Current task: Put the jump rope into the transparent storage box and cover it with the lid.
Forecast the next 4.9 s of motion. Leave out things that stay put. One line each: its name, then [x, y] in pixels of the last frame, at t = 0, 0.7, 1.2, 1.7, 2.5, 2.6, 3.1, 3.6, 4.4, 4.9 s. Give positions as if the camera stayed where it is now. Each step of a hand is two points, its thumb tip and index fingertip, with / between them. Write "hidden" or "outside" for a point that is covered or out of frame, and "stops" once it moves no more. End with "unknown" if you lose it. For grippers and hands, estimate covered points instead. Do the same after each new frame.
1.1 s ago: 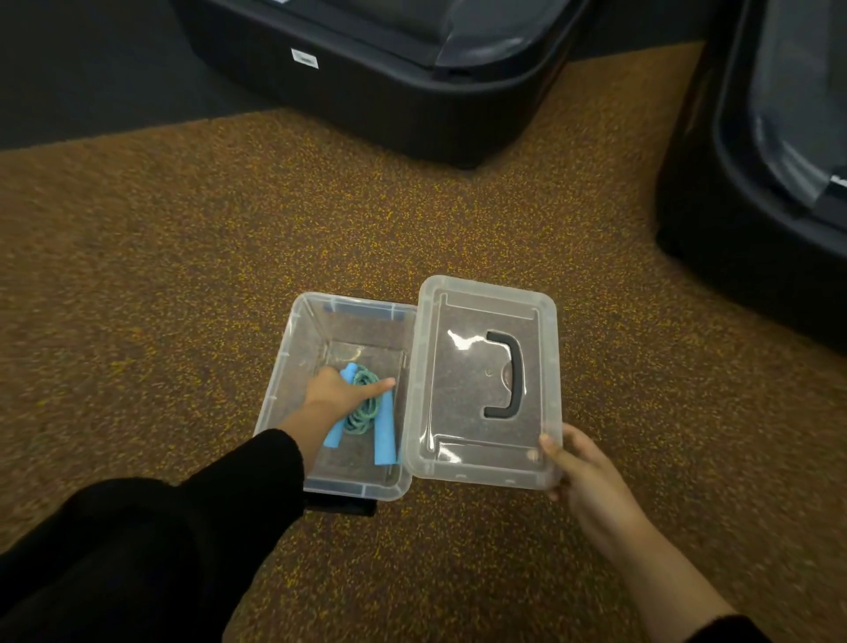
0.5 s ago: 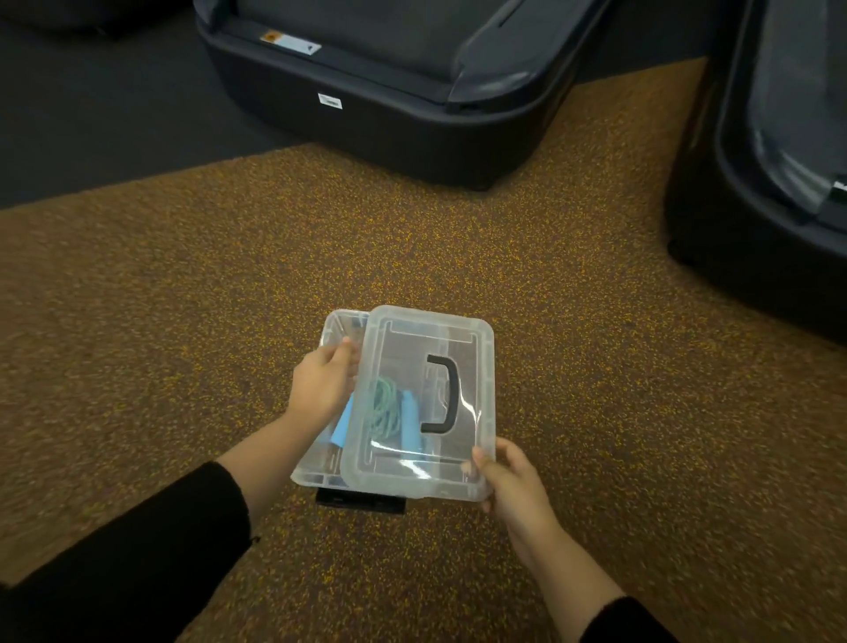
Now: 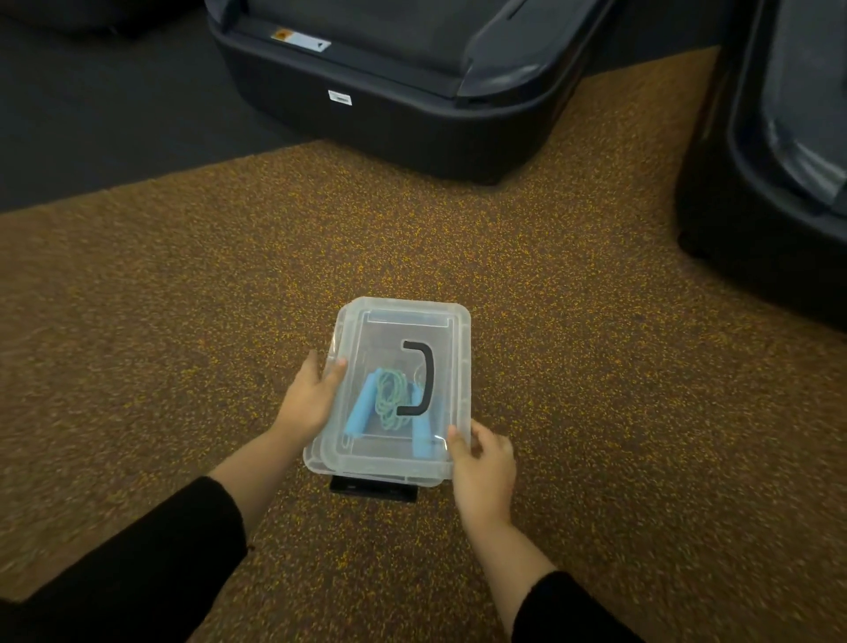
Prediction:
transparent lid with black handle: [400, 388] [389, 392] [386, 391] [389, 395] [418, 390] [419, 389] [416, 388] [416, 389] [561, 339] [569, 337]
transparent storage box: [388, 400] [388, 400] [388, 400] [387, 403] [418, 398] [419, 397] [416, 396] [416, 397] [557, 351] [565, 349]
green jump rope with blue handles: [390, 406] [390, 406] [390, 406] [390, 404] [419, 405] [420, 405] [418, 404] [419, 403] [553, 359] [562, 356]
left hand: [344, 355]/[313, 348] [334, 366]/[334, 362] [306, 383]/[346, 411] [315, 425]/[344, 435] [342, 407]/[315, 388] [341, 406]/[313, 390] [350, 409]/[314, 388] [350, 412]/[314, 389] [492, 320]/[472, 297] [504, 329]/[483, 297]
right hand: [456, 427]/[465, 416] [437, 434]/[459, 421] [437, 340]/[474, 328] [429, 307]/[438, 337] [478, 368]/[487, 367] [481, 366]/[489, 367] [490, 365]/[496, 361] [489, 366]/[501, 359] [637, 359]/[648, 355] [646, 357]/[652, 353]

